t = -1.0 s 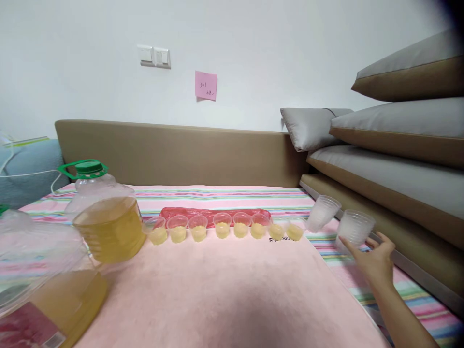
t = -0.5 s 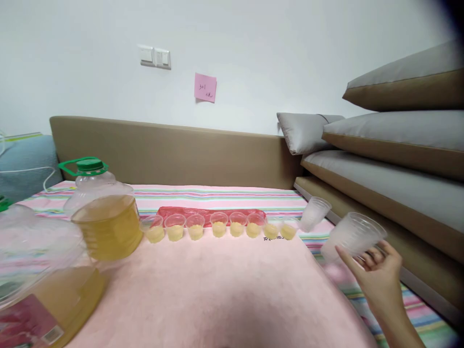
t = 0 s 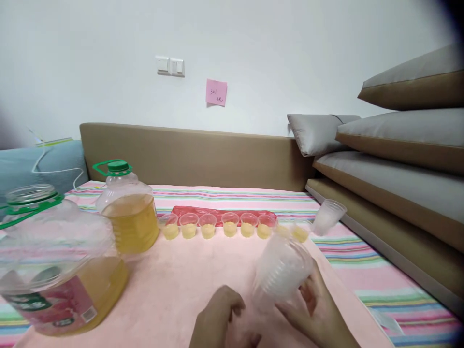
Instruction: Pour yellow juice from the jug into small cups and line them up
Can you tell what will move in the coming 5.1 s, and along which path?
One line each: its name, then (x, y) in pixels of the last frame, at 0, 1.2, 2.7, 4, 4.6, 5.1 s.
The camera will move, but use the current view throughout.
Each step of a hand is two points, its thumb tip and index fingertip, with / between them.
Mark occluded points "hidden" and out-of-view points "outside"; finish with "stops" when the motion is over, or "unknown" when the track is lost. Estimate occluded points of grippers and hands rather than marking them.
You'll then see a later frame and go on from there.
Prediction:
stack of clear plastic cups: (280, 273) (251, 292) (251, 293) (251, 293) (252, 296) (290, 293)
single clear plastic cup: hidden hidden (278, 253) hidden (263, 267) (263, 267)
left hand: (259, 337)/(243, 314) (251, 317)/(227, 262) (250, 310)/(226, 264) (246, 332)/(228, 261) (246, 332)/(233, 265) (225, 275)/(224, 271)
right hand: (279, 289)/(292, 248) (262, 339)/(270, 257) (289, 255)/(315, 229) (252, 329)/(263, 289) (250, 318)/(265, 308) (288, 322)/(301, 289)

